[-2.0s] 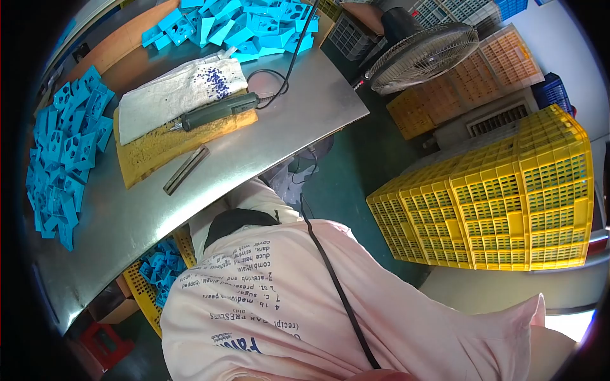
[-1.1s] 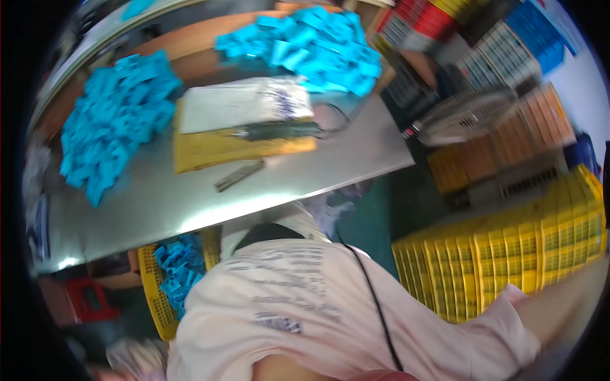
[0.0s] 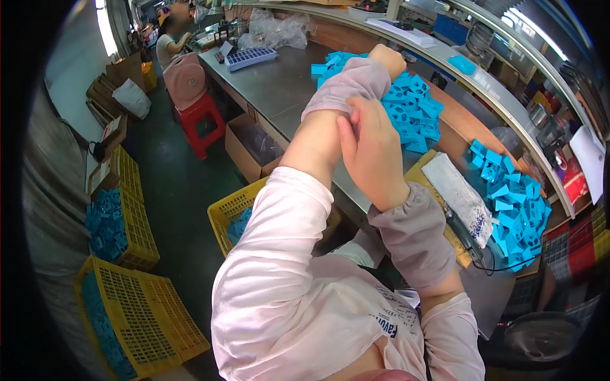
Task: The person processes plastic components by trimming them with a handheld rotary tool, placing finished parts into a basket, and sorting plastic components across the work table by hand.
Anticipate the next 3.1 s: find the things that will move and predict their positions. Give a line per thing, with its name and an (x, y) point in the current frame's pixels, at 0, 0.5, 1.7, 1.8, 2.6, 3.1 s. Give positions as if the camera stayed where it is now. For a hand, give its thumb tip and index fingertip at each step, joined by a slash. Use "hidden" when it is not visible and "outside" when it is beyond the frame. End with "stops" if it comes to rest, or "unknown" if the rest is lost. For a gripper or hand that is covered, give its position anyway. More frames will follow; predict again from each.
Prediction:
left hand: (391, 73)/(390, 70) (430, 45)/(424, 43) (539, 265)/(540, 253) (530, 265)/(530, 255) (467, 149)/(480, 132) (340, 96)/(424, 124)
right hand: (344, 120)/(347, 113) (361, 188)/(371, 181) (535, 148)/(542, 150) (541, 147)/(547, 149) unknown

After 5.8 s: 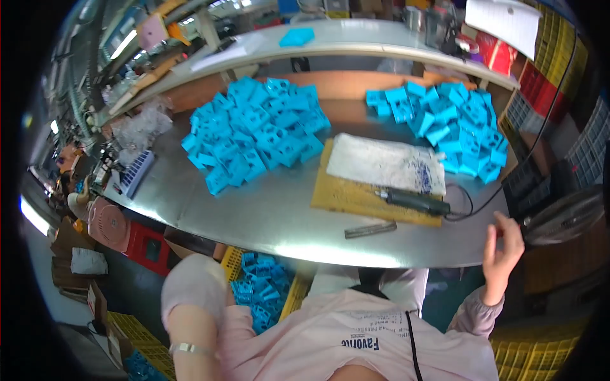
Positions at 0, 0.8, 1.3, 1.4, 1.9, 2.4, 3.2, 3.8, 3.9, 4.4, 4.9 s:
pile of blue plastic parts: (450, 124) (450, 124) (452, 121) (452, 120) (447, 117) (443, 119) (435, 120) stops
left hand: outside (435, 138)/(438, 115) (452, 165)/(473, 139) (450, 157)/(471, 133) (431, 144)/(443, 120) (403, 152)/(397, 130) (400, 173)/(390, 160) (395, 170)/(391, 156) (394, 170)/(390, 155) (410, 154)/(419, 135) (404, 148)/(410, 128)
right hand: (493, 225)/(499, 215) (488, 114)/(510, 131) (474, 175)/(500, 147) (470, 165)/(495, 144) (443, 135)/(460, 130) (433, 133)/(450, 130) (431, 136)/(447, 137) (418, 122)/(426, 120) (461, 115)/(473, 116) (489, 135)/(504, 138) (477, 139)/(486, 139)

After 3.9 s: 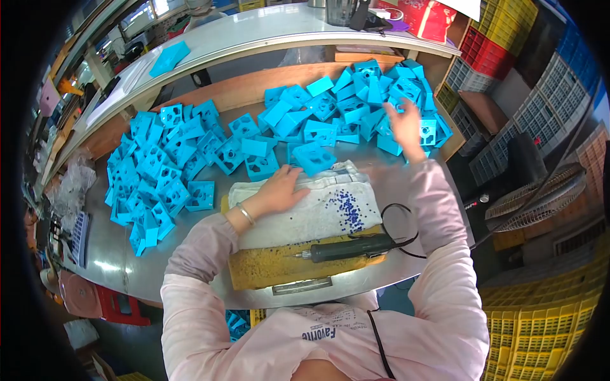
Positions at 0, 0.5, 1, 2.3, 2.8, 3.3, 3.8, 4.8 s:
pile of blue plastic parts: (351, 112) (354, 108) (351, 112) (335, 119) (335, 120) (332, 121) (334, 121) (327, 129)
left hand: (306, 192)/(300, 173) (324, 165)/(332, 140) (317, 157)/(320, 132) (366, 172)/(374, 150) (355, 174)/(363, 154) (357, 174)/(363, 154) (351, 181)/(363, 160) (237, 285)/(218, 262)
right hand: (384, 105)/(402, 100) (426, 117)/(445, 116) (410, 125)/(422, 122) (413, 98)/(422, 95) (408, 92)/(410, 94) (410, 79)/(413, 80) (394, 82)/(394, 78) (381, 123)/(389, 103)

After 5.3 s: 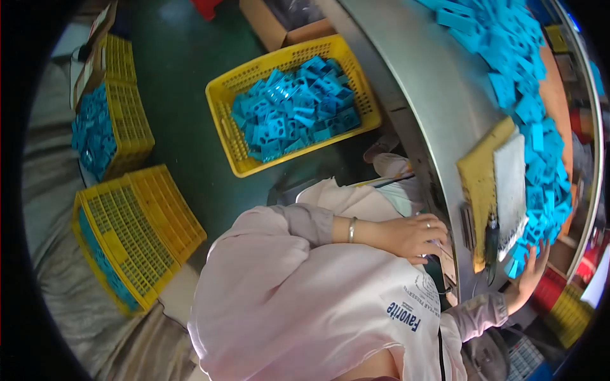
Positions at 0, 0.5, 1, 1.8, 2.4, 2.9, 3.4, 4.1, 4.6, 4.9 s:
dark green rotary tool: (492, 246) (492, 246) (492, 246) (492, 246) (492, 246) (492, 246) (490, 248) (489, 284) (503, 304) (503, 310)
left hand: (423, 262)/(437, 253) (410, 254)/(422, 244) (411, 270)/(426, 267) (433, 276)/(443, 276) (440, 276)/(448, 278) (461, 261)/(472, 262) (505, 244)/(513, 239) (510, 287)/(520, 284) (533, 92)/(535, 87) (513, 50)/(511, 48)
right hand: (537, 248)/(547, 238) (529, 236)/(544, 225) (496, 299)/(516, 296) (466, 324)/(478, 324) (464, 317)/(474, 320) (484, 295)/(483, 287) (493, 267)/(485, 258) (511, 292)/(519, 274) (523, 324)/(530, 307) (522, 330)/(534, 311)

